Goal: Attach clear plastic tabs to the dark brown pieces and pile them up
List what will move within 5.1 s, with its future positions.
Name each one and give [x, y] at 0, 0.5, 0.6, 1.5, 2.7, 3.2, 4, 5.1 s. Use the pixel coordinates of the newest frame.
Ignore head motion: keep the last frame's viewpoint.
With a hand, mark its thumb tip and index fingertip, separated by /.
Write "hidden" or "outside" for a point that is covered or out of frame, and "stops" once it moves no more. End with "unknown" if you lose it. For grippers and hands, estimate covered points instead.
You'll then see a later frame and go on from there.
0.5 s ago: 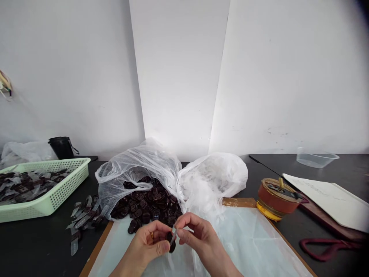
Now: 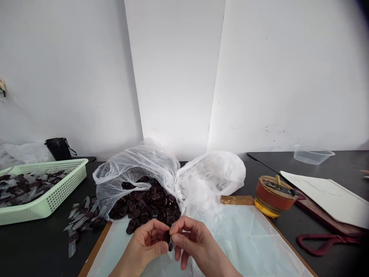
dark brown plastic piece: [168, 239] [168, 238] [170, 240] [175, 245] [175, 243] [173, 243] hidden hidden
left hand: [170, 245]/[169, 235] [171, 245]/[169, 232] [172, 248]/[170, 233] [174, 243]/[174, 236] [154, 235]/[155, 236] [171, 234]/[169, 236] [139, 208]/[140, 202] [170, 237]/[169, 239]
right hand: [172, 236]/[173, 237] [170, 235]/[172, 235] [170, 236]/[174, 235] [172, 239]/[177, 239] [181, 249]/[173, 241] [172, 249]/[169, 238] [191, 230]/[186, 238] [176, 229]/[180, 234]

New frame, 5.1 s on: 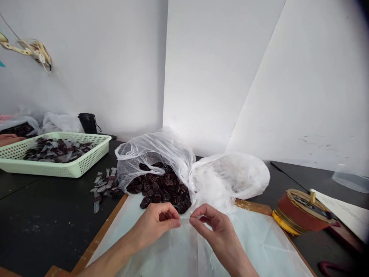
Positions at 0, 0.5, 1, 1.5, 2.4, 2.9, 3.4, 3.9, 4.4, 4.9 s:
dark brown plastic piece: hidden [166, 220] [173, 213] [176, 214] [176, 214] [180, 215] [183, 220] stops
clear plastic tab: [185, 222] [187, 233] [187, 220] [182, 225] [188, 222] [186, 220] [187, 223] [183, 226] [182, 221] [183, 220]
left hand: [182, 222]/[181, 223] [166, 223]/[172, 222] [172, 205]/[177, 208] [175, 212]/[176, 213] [176, 212]/[175, 213] [178, 214]/[176, 217] [178, 223]/[175, 223] [176, 224]/[174, 222] [175, 224]/[173, 222] [177, 225]/[175, 225]
right hand: [190, 216]/[192, 221] [193, 215]/[197, 221] [186, 214]/[186, 226] [186, 226]/[186, 234] [191, 223]/[192, 231] [189, 228]/[189, 234] [191, 229]/[189, 234] [185, 224]/[182, 232] [184, 225]/[186, 220] [185, 224]/[188, 219]

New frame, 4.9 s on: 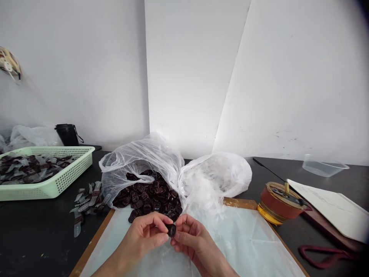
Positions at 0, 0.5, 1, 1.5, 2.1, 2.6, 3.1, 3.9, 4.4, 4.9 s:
dark brown plastic piece: [171, 230] [171, 234] [168, 236] [170, 237] [170, 236] [172, 239] [172, 241] [168, 230] stops
clear plastic tab: [173, 229] [173, 234] [173, 232] [173, 231] [172, 240] [173, 242] [171, 237] [169, 230] stops
left hand: [167, 236]/[165, 235] [165, 241]/[167, 242] [167, 242]/[167, 234] [174, 238]/[172, 228] [173, 241]/[171, 228] [176, 248]/[174, 233] [177, 252]/[175, 237] [170, 232]/[168, 223] [169, 231]/[166, 222] [170, 234]/[167, 223]
right hand: [174, 233]/[178, 226] [173, 237]/[173, 226] [170, 238]/[170, 236] [176, 223]/[177, 230] [173, 231]/[172, 230] [173, 238]/[180, 232] [173, 240]/[181, 231] [170, 237]/[166, 233] [173, 236]/[168, 235] [175, 236]/[168, 239]

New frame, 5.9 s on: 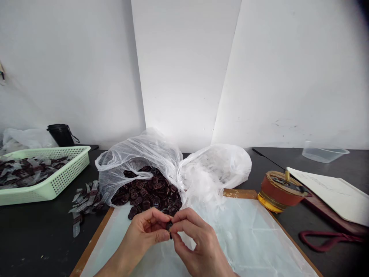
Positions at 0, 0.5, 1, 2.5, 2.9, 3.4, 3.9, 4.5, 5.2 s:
dark brown plastic piece: [170, 228] [167, 227] [169, 226] [167, 225] [168, 226] [167, 228] [167, 230] [169, 233] [96, 206]
clear plastic tab: [170, 227] [168, 226] [169, 225] [168, 225] [169, 226] [168, 228] [168, 230] [169, 232] [106, 204]
left hand: [173, 234]/[169, 223] [170, 227]/[167, 221] [169, 226]/[166, 221] [170, 232]/[168, 219] [169, 227]/[167, 218] [169, 227]/[166, 217] [163, 228]/[162, 211] [152, 223]/[155, 220] [101, 200]/[105, 202]
right hand: [178, 233]/[170, 238] [175, 229]/[169, 236] [173, 230]/[169, 237] [170, 229]/[170, 229] [171, 230]/[171, 233] [172, 231]/[171, 237] [174, 239]/[166, 224] [173, 238]/[165, 228] [177, 222]/[175, 214]

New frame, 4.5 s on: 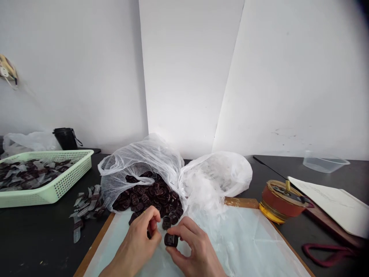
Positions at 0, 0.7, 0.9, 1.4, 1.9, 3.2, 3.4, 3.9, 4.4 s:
dark brown plastic piece: [171, 240] [104, 209] [82, 218] hidden hidden [75, 222] stops
clear plastic tab: [171, 240] [111, 208] [88, 216] hidden hidden [82, 223] stops
dark brown plastic piece: [148, 238] [148, 238] [148, 238] [148, 238] [148, 238] [148, 238] [142, 236] [166, 218] [165, 222]
clear plastic tab: hidden hidden hidden hidden hidden [167, 231] [170, 224] [171, 214] [171, 216]
left hand: [153, 230]/[157, 227] [104, 205]/[107, 207] [94, 215]/[90, 207] [99, 216]/[93, 202] [100, 221]/[102, 207] [145, 214]/[150, 213] [137, 231]/[144, 229] [164, 210]/[167, 202] [165, 212]/[167, 209]
right hand: [174, 247]/[167, 235] [178, 229]/[176, 222] [179, 226]/[176, 227] [212, 202]/[205, 204] [199, 233]/[192, 235] [169, 233]/[170, 237] [171, 226]/[170, 233] [173, 214]/[172, 223] [174, 214]/[174, 224]

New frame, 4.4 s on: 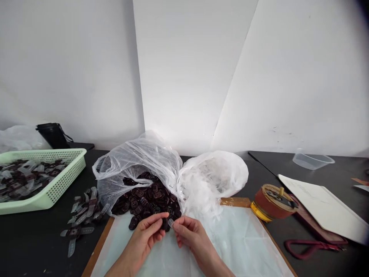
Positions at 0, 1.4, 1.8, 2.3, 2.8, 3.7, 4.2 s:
dark brown plastic piece: [165, 225] [167, 229] [168, 230] stops
clear plastic tab: [171, 223] [172, 229] [171, 230] [171, 230] [170, 229] [166, 229] hidden
left hand: [165, 219]/[167, 214] [167, 222]/[170, 221] [168, 223]/[171, 222] [170, 223]/[172, 222] [167, 225]/[171, 219] [169, 235]/[173, 227] [173, 228]/[176, 223]
right hand: [174, 222]/[174, 230] [173, 227]/[174, 234] [173, 227]/[173, 234] [171, 226]/[172, 234] [173, 227]/[170, 232] [170, 230]/[168, 232] [173, 229]/[172, 234]

